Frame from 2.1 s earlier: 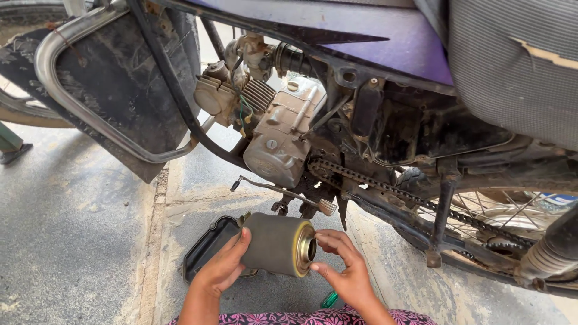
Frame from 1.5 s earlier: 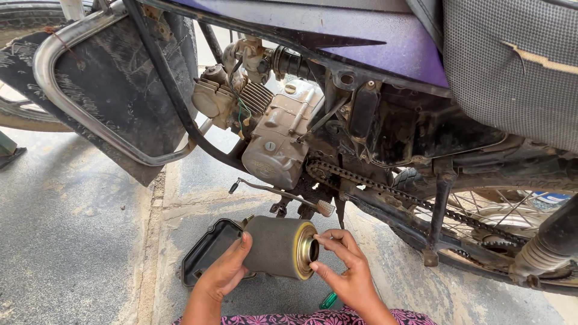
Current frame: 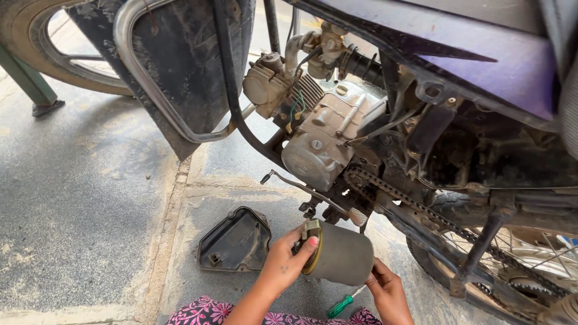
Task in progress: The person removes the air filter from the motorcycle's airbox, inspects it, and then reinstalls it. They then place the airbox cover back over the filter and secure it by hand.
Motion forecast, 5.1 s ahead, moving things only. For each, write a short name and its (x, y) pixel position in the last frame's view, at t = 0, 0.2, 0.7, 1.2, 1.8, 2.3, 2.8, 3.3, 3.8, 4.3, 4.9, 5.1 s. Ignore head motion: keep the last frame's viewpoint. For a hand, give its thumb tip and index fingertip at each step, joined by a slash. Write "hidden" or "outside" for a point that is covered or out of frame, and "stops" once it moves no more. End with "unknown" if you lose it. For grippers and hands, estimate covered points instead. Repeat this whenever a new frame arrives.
gray cylindrical foam air filter: (338, 253) (338, 254) (341, 252) (345, 253) (348, 256) (348, 257) (343, 256) (341, 254) (346, 249) (359, 257) (359, 259) (353, 256)
left hand: (316, 238)/(311, 225) (318, 239)/(308, 220) (319, 241)/(308, 219) (323, 249)/(314, 227) (327, 257)/(318, 230) (329, 257)/(316, 232) (312, 239)/(311, 227) (312, 237)/(307, 226) (299, 236)/(314, 230) (320, 267)/(331, 244) (334, 291)/(336, 241) (330, 276)/(329, 233)
right hand: (364, 271)/(361, 256) (365, 270)/(364, 257) (368, 267)/(364, 256) (374, 269)/(367, 262) (376, 271)/(369, 263) (378, 273)/(371, 265) (377, 272)/(370, 264) (374, 271)/(366, 264) (385, 266)/(374, 259) (401, 267)/(379, 268) (397, 271)/(371, 274) (397, 268)/(372, 287)

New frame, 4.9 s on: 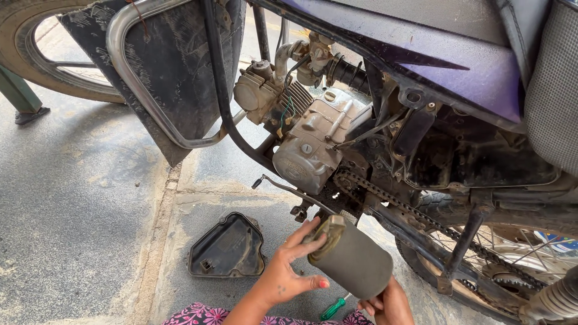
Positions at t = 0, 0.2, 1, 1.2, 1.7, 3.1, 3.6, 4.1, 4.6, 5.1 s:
gray cylindrical foam air filter: (350, 257) (344, 255) (314, 248) (320, 256) (321, 268) (330, 268) (339, 262) (332, 279) (343, 269) (346, 277)
left hand: (327, 289)/(327, 240) (322, 273)/(320, 233) (277, 233)/(299, 233) (285, 237)/(309, 243) (289, 241)/(314, 247) (297, 242)/(316, 247) (304, 244)/(308, 244) (311, 254)/(322, 245) (352, 313)/(327, 249) (354, 318)/(338, 255)
right hand: (388, 268)/(362, 272) (388, 265)/(364, 285) (354, 265)/(349, 251) (338, 272)/(331, 258) (343, 275)/(334, 257) (346, 276)/(339, 257) (361, 269)/(342, 252) (359, 278)/(340, 271) (347, 303)/(357, 263) (373, 268)/(346, 261)

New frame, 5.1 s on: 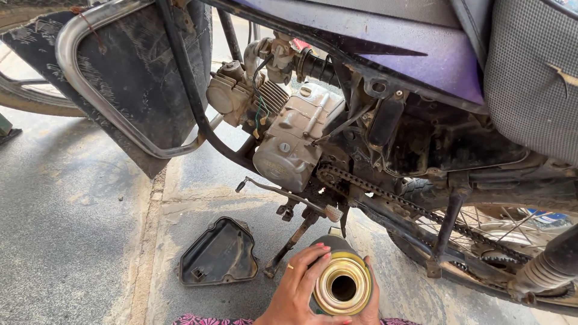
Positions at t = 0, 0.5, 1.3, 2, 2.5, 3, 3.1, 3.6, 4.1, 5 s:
gray cylindrical foam air filter: (340, 275) (337, 273) (342, 274) (360, 244) (464, 165) (457, 142) (453, 140) (444, 130) (434, 129) (434, 123)
left hand: (348, 318)/(327, 255) (347, 313)/(321, 249) (348, 318)/(332, 255) (340, 308)/(300, 234) (328, 293)/(297, 230) (324, 291)/(303, 236) (325, 290)/(303, 237) (324, 289)/(306, 236) (323, 288)/(310, 238) (330, 293)/(320, 242)
right hand: (368, 261)/(340, 257) (363, 265)/(343, 256) (368, 268)/(344, 259) (400, 251)/(386, 234) (469, 188)/(511, 186) (468, 150)/(508, 153) (461, 148)/(501, 152) (453, 137)/(484, 139) (446, 133)/(479, 133) (456, 130)/(489, 119)

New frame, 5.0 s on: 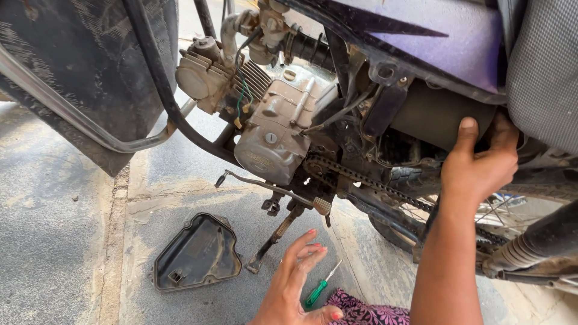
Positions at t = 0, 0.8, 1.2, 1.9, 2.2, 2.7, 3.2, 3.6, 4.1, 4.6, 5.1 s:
gray cylindrical foam air filter: (443, 117) (450, 118) (450, 118) (450, 124) (447, 123) (447, 129) (454, 136) (455, 140) (451, 135) (460, 145) (470, 153)
left hand: (341, 309)/(323, 249) (338, 308)/(324, 250) (337, 307)/(323, 249) (340, 307)/(325, 248) (338, 305)/(324, 250) (339, 304)/(328, 251) (339, 303)/(326, 250) (336, 302)/(326, 254) (331, 293)/(324, 250) (349, 278)/(339, 237) (439, 138)/(445, 154)
right hand: (467, 126)/(501, 115) (462, 121)/(506, 118) (465, 116)/(501, 117) (462, 124)/(496, 126) (464, 121)/(502, 119) (459, 133)/(492, 136) (472, 140)/(494, 148) (471, 155)/(487, 161) (465, 147)/(496, 140) (452, 173)/(494, 171) (459, 205)/(498, 189)

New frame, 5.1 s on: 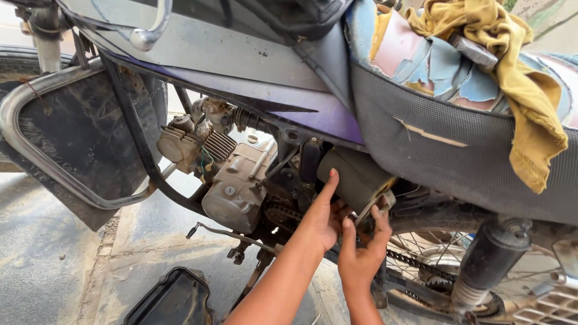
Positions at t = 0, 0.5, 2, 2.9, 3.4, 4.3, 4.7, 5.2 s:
gray cylindrical foam air filter: (356, 181) (353, 188) (330, 258) (301, 256) stops
left hand: (331, 171)/(351, 184) (332, 178)/(348, 184) (339, 296)/(302, 234) (269, 258)/(285, 249) (272, 260)/(287, 248) (263, 260)/(287, 255) (267, 264)/(284, 258) (278, 271)/(274, 247)
right hand: (349, 221)/(375, 207) (348, 237)/(374, 220) (371, 285)/(348, 263) (328, 291)/(335, 263) (331, 287)/(338, 262) (322, 291)/(336, 268) (322, 294)/(333, 269) (336, 292)/(336, 262)

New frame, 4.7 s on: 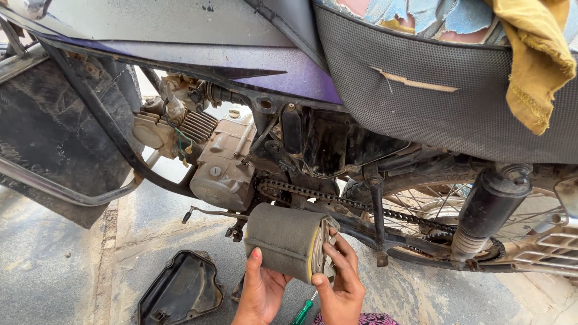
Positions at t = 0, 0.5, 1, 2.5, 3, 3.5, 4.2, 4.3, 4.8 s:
gray cylindrical foam air filter: (287, 241) (289, 238) (322, 214) (358, 133) (344, 132) (353, 134) (356, 137) stops
left hand: (255, 248)/(276, 239) (264, 256)/(263, 229) (291, 254)/(268, 201) (222, 238)/(234, 201) (226, 239)/(236, 200) (248, 240)/(254, 205) (338, 149)/(344, 148) (336, 145)/(343, 142) (337, 143)/(328, 133)
right hand: (314, 273)/(325, 245) (329, 270)/(330, 236) (346, 231)/(354, 209) (359, 138)/(395, 133) (348, 140)/(372, 128) (358, 147)/(389, 138) (369, 157)/(392, 139) (373, 159)/(397, 140) (375, 163)/(397, 145)

